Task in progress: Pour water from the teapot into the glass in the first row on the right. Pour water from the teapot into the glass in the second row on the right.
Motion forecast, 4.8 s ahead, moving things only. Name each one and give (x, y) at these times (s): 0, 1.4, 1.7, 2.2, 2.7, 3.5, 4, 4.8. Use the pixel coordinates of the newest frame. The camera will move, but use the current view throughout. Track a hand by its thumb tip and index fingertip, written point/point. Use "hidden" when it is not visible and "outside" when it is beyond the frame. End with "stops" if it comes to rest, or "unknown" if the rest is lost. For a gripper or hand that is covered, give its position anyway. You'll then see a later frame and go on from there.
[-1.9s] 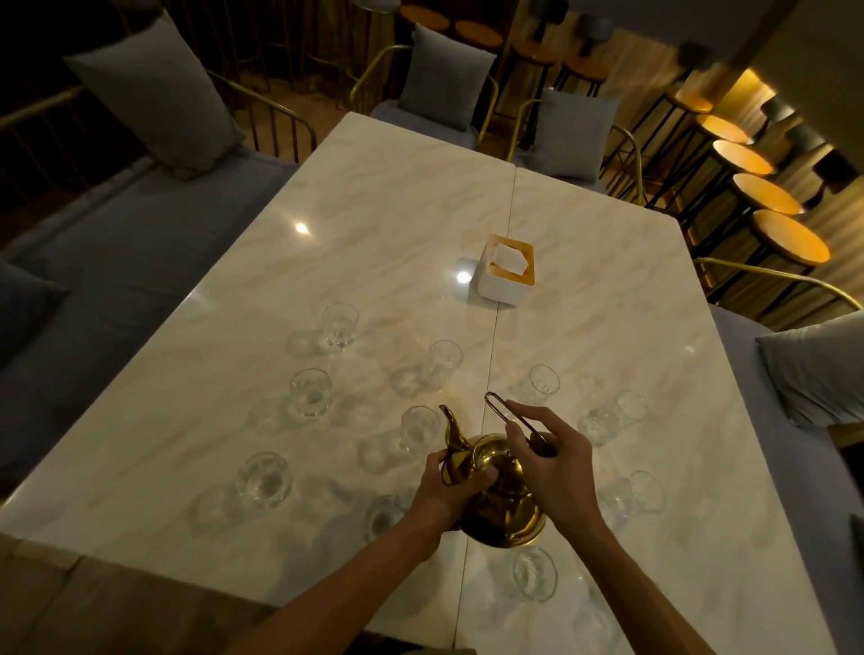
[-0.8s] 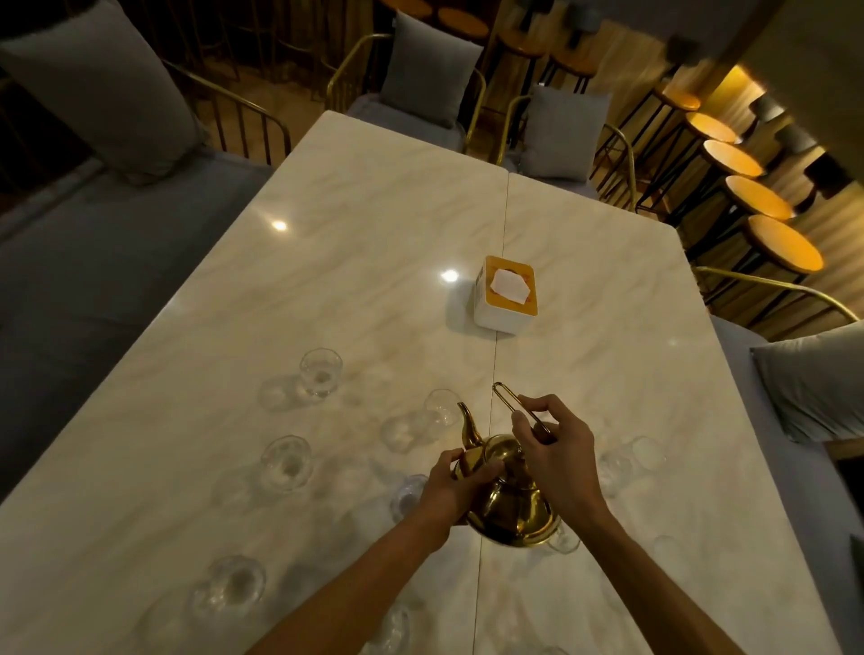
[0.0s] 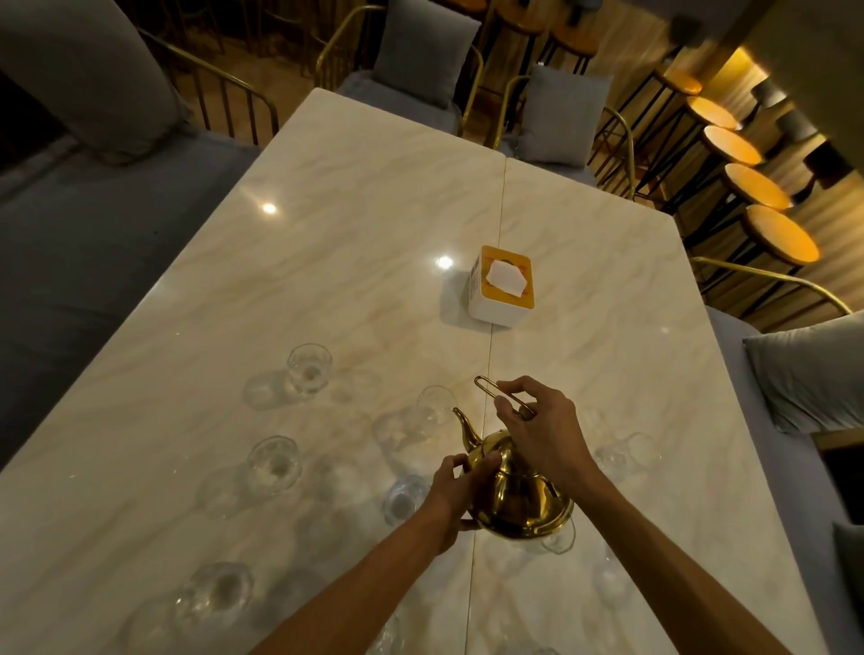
gold metal teapot: (517, 483) (540, 489) (539, 491) (536, 492) (526, 500) (551, 597) outside outside
left hand: (497, 455)/(474, 459) (514, 458)/(496, 465) (516, 458)/(498, 469) (509, 458)/(493, 468) (507, 468)/(479, 464) (569, 575)/(517, 495) outside/(607, 644) outside
right hand: (499, 398)/(497, 386) (509, 395)/(503, 379) (505, 396)/(498, 381) (500, 398)/(495, 381) (514, 409)/(510, 390) (624, 548)/(636, 516) outside outside

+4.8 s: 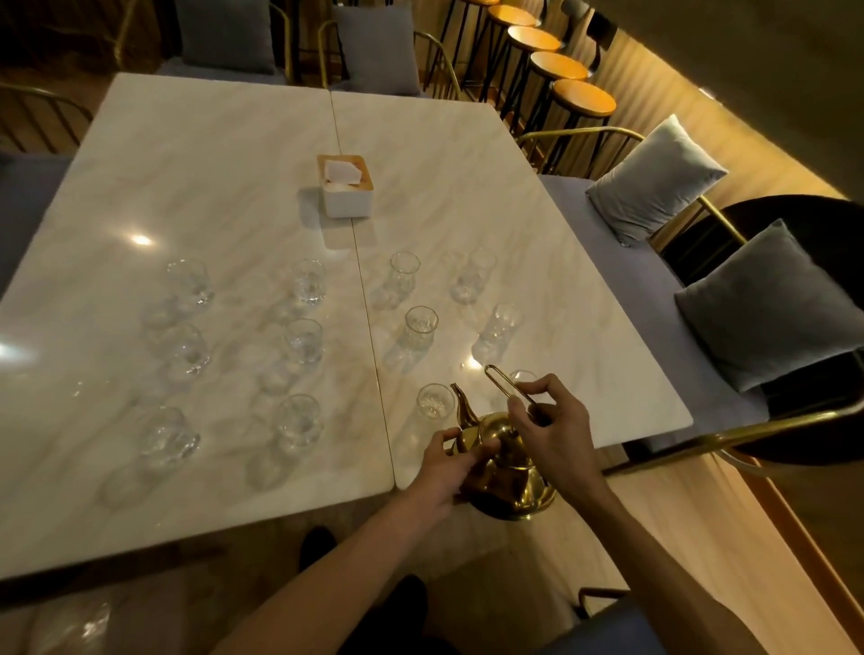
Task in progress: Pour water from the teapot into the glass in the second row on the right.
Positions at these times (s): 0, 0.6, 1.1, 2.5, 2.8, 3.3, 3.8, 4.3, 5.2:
gold metal teapot: (508, 466) (506, 475) (509, 483) (512, 476) (511, 475) (505, 479) (501, 479) (500, 462) (504, 361)
left hand: (501, 442)/(468, 430) (491, 447)/(472, 449) (492, 453)/(476, 458) (496, 447)/(485, 455) (494, 447)/(484, 454) (489, 452)/(473, 455) (487, 454)/(470, 451) (492, 441)/(462, 427) (489, 344)/(466, 343)
right hand: (510, 399)/(517, 391) (490, 391)/(495, 383) (488, 395)/(493, 387) (487, 388)/(490, 382) (485, 387)/(487, 379) (485, 393)/(487, 382) (485, 397)/(487, 386) (508, 394)/(511, 388) (502, 291)/(512, 290)

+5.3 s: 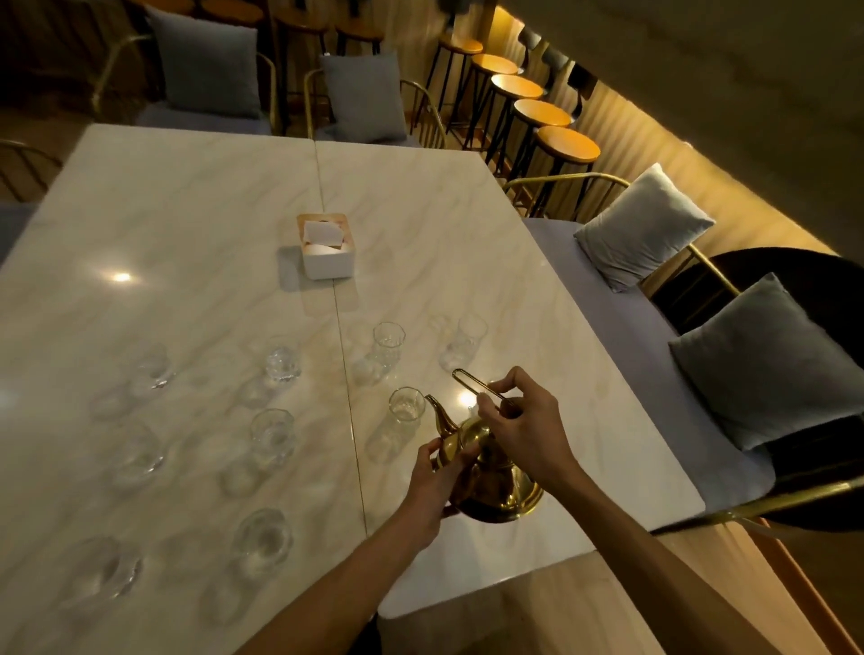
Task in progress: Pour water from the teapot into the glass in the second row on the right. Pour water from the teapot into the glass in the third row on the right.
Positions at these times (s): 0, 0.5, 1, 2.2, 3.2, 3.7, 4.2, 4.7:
gold metal teapot: (491, 469) (479, 452) (483, 449) (490, 447) (492, 449) (479, 442) (478, 373) (473, 345)
left hand: (473, 447)/(450, 439) (459, 433)/(445, 438) (461, 428)/(452, 439) (466, 425)/(460, 442) (468, 427)/(459, 439) (465, 424)/(440, 420) (472, 353)/(438, 355) (458, 333)/(433, 340)
right hand: (481, 397)/(493, 394) (452, 380)/(461, 377) (448, 377)/(455, 370) (445, 374)/(451, 370) (451, 375)/(457, 370) (472, 374)/(479, 371) (478, 314)/(488, 308) (458, 283)/(465, 279)

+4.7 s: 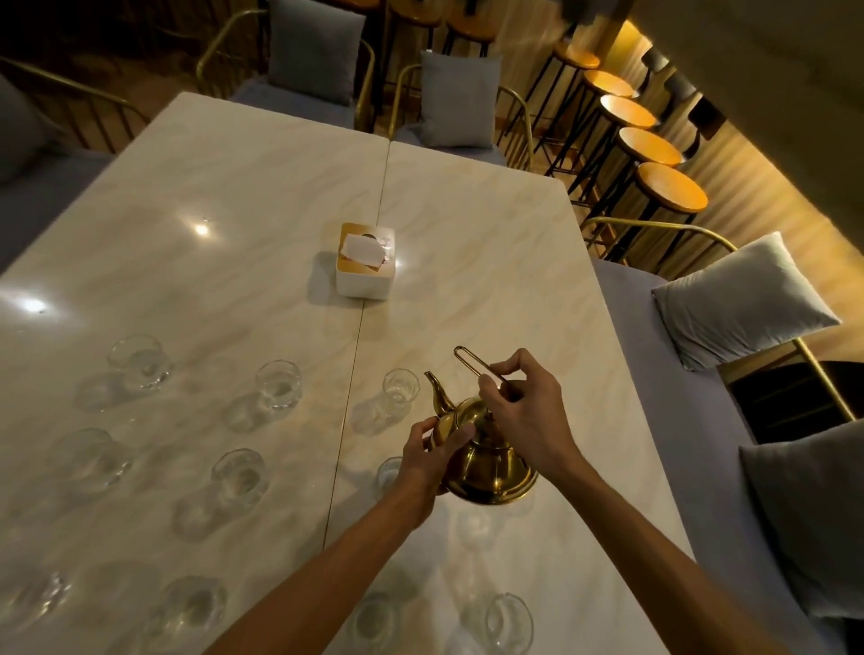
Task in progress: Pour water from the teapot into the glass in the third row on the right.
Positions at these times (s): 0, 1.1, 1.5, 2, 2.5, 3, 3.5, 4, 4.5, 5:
gold metal teapot: (486, 451) (478, 431) (479, 432) (482, 434) (484, 434) (484, 431) (483, 432) (471, 441) (469, 443) (493, 537)
left hand: (472, 427)/(444, 419) (452, 411)/(441, 422) (454, 412)/(444, 425) (456, 411)/(446, 426) (457, 407)/(451, 424) (456, 405)/(453, 422) (455, 406)/(452, 424) (451, 415)/(432, 418) (469, 416)/(434, 398) (498, 508)/(462, 458)
right hand: (483, 376)/(494, 371) (442, 354)/(448, 350) (443, 355)/(450, 353) (442, 356)/(447, 353) (439, 355)/(444, 351) (436, 352)/(441, 348) (436, 352)/(440, 347) (455, 364)/(456, 359) (485, 372)/(490, 367) (532, 463)/(541, 458)

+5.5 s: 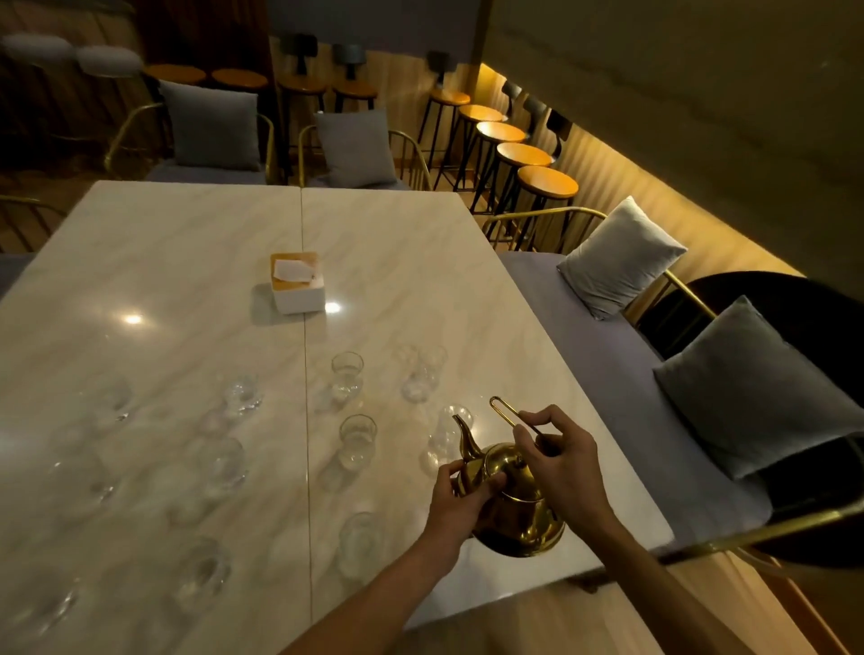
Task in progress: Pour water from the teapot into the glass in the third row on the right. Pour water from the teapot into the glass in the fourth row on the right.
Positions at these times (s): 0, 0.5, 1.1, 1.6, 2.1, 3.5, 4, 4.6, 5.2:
gold metal teapot: (514, 500) (574, 561) (574, 585) (581, 599) (584, 603) (579, 606) (577, 603) (571, 595) (550, 482)
left hand: (509, 477)/(476, 458) (557, 530)/(520, 521) (542, 554)/(531, 558) (548, 557)/(545, 569) (544, 557)/(557, 574) (549, 566)/(559, 580) (548, 559)/(556, 580) (550, 563)/(518, 549) (535, 462)/(502, 460)
right hand: (518, 430)/(520, 422) (556, 481)/(555, 468) (533, 492)/(531, 483) (529, 494)/(529, 480) (521, 492)/(522, 476) (510, 494)/(512, 479) (510, 493)/(512, 476) (564, 501)/(563, 489) (543, 417)/(554, 410)

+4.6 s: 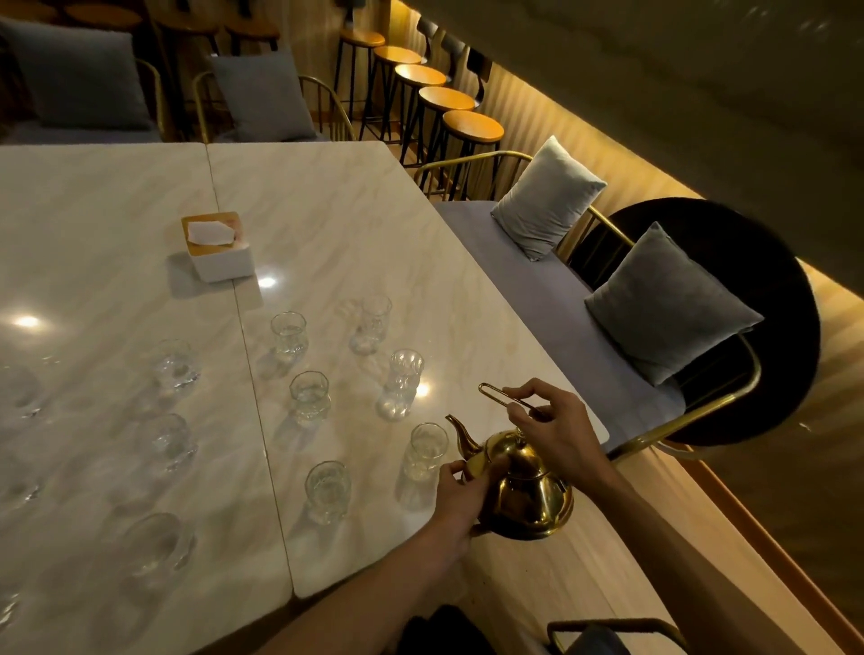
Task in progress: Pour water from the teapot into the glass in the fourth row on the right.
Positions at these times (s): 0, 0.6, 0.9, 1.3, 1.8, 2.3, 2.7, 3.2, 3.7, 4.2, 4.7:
gold metal teapot: (521, 485) (496, 396) (496, 363) (494, 354) stops
left hand: (502, 464)/(474, 460) (481, 381)/(452, 387) (479, 353)/(452, 370) (473, 349)/(456, 368) (468, 341)/(463, 362) stops
right hand: (508, 405)/(506, 395) (484, 337)/(493, 328) (466, 314)/(473, 305) (456, 308)/(460, 301) (440, 305)/(445, 300) (431, 307)/(437, 303) (432, 306)/(436, 301) (428, 305)/(433, 299) (425, 306)/(430, 301) (424, 306)/(429, 302) (434, 307)/(439, 303)

